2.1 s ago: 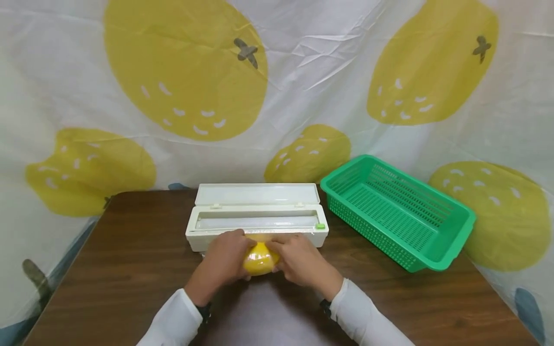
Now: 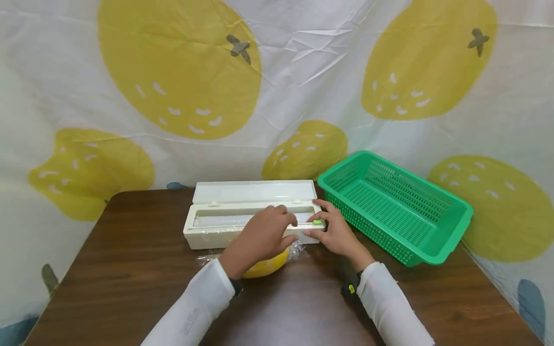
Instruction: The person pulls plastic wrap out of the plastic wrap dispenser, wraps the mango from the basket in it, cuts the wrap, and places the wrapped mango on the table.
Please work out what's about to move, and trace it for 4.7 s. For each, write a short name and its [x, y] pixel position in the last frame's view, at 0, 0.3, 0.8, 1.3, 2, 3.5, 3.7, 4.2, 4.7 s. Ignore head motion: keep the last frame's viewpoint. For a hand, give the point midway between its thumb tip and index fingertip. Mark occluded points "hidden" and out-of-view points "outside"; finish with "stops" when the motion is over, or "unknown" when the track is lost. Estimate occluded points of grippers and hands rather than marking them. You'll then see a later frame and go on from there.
left hand: [292, 230] [314, 218] [309, 218] [312, 219] [314, 219] [291, 219] [290, 220] [284, 220] [256, 221]

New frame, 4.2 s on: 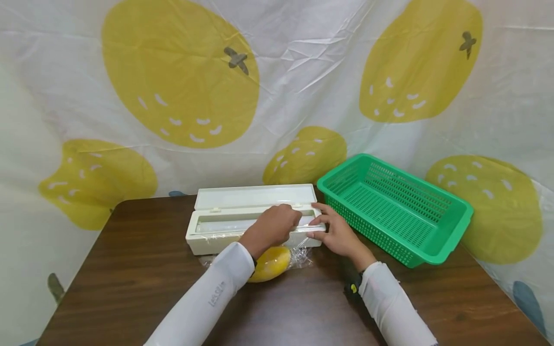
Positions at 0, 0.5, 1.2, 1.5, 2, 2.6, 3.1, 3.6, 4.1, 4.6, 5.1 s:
clear plastic wrap sheet: [272, 257] [272, 257] [272, 257] [272, 257] [272, 257] [272, 257] [272, 257] [272, 257] [249, 252] [251, 254] [261, 258]
left hand: [284, 224] [257, 225] [248, 225] [234, 227] [223, 229] [203, 233] [197, 234] [227, 232] [254, 249] [255, 256] [269, 258]

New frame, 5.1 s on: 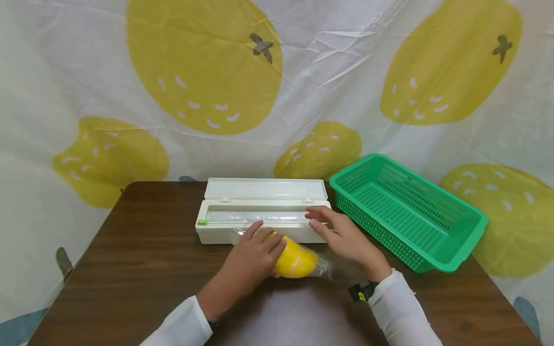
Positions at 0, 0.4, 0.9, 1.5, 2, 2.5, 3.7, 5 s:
yellow mango: [288, 258] [297, 247] [290, 239] [283, 246] [282, 249] [287, 244] [302, 243] [294, 229]
clear plastic wrap sheet: [290, 257] [299, 247] [292, 238] [284, 245] [282, 248] [288, 243] [302, 242] [294, 229]
left hand: [278, 252] [285, 238] [290, 233] [281, 243] [282, 241] [283, 238] [292, 238] [292, 226]
right hand: [301, 213] [287, 234] [285, 233] [277, 237] [270, 232] [281, 227] [311, 211] [290, 209]

